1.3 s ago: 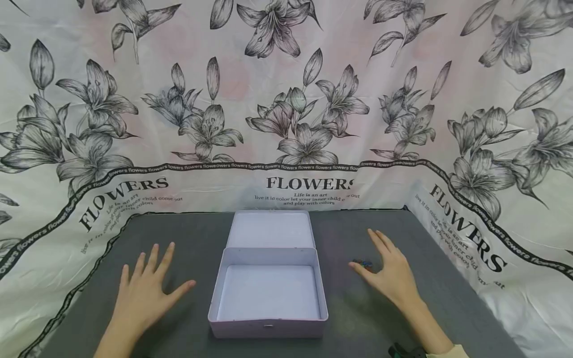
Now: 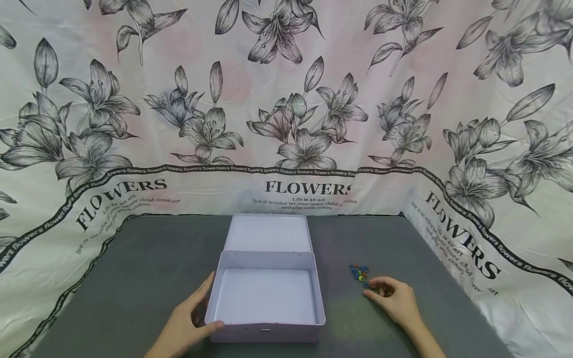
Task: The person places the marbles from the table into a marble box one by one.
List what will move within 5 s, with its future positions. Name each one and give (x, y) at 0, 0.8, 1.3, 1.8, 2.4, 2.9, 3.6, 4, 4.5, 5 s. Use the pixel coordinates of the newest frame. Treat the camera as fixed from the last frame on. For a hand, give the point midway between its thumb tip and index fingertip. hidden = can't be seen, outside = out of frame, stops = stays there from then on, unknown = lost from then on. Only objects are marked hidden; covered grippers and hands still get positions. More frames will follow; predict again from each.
blue glass marble: (366, 285) (364, 282) (363, 280) (357, 266) (325, 242) (294, 234) (253, 239) (245, 255) (243, 275) (247, 288)
right hand: (369, 287) (367, 282) (367, 280) (362, 266) (332, 243) (300, 233) (261, 236) (253, 250) (252, 267) (255, 279)

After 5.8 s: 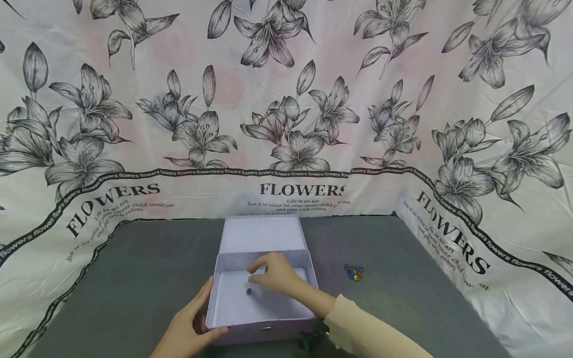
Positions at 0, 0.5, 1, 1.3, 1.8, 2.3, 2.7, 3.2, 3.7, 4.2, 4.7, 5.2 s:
red glass marble: (360, 275) (360, 275) (360, 275) (360, 275) (360, 275) (360, 275) (357, 274) (358, 274) (358, 273) (352, 265) (339, 250) (315, 241)
right hand: (254, 274) (284, 257) (328, 252) (350, 253) (365, 261) (362, 270) (360, 273) (361, 274) (362, 272) (357, 265) (343, 251) (320, 242)

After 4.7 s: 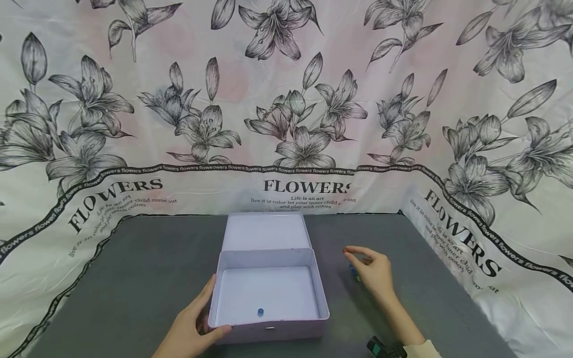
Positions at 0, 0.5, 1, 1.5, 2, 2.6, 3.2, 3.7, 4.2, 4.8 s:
red glass marble: (345, 251) (321, 242) (293, 239) (277, 241) (269, 244) (265, 255) (265, 281) (268, 316) stops
right hand: (348, 251) (325, 241) (298, 240) (281, 241) (272, 245) (268, 256) (269, 280) (266, 276) (270, 258) (315, 243)

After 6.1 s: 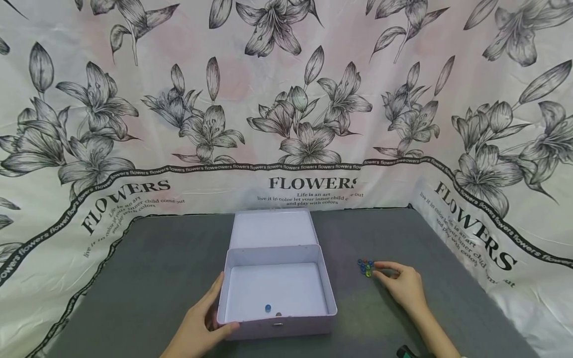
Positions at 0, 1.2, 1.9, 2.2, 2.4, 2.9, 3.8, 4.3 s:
yellow glass marble: (368, 272) (366, 273) (367, 271) (368, 267) (367, 261) (360, 257) (303, 242) (274, 239)
right hand: (376, 266) (369, 273) (371, 271) (372, 266) (372, 262) (363, 257) (309, 242) (280, 240)

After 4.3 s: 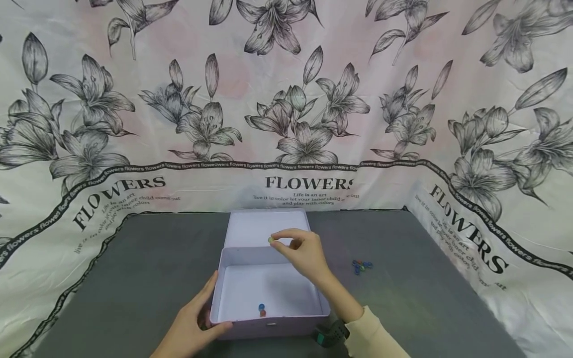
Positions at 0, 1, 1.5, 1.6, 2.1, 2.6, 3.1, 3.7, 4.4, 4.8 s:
yellow glass marble: (270, 239) (264, 258) (268, 274) (268, 274) (256, 315) stops
right hand: (276, 240) (270, 258) (273, 273) (274, 274) (274, 270) (289, 253) (333, 247) (362, 260) (359, 269) (359, 270)

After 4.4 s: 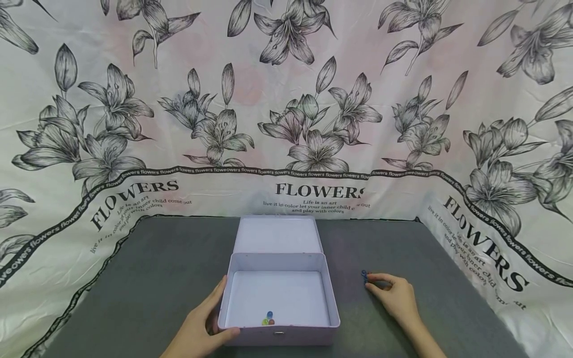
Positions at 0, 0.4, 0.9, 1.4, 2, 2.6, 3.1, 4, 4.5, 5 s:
blue glass marble: (366, 281) (366, 282) (365, 279) (361, 267) (343, 245) (310, 246) (289, 243) (274, 260) (272, 283) (274, 291)
right hand: (369, 280) (370, 280) (369, 277) (364, 266) (348, 246) (315, 247) (295, 243) (279, 259) (278, 282) (280, 289)

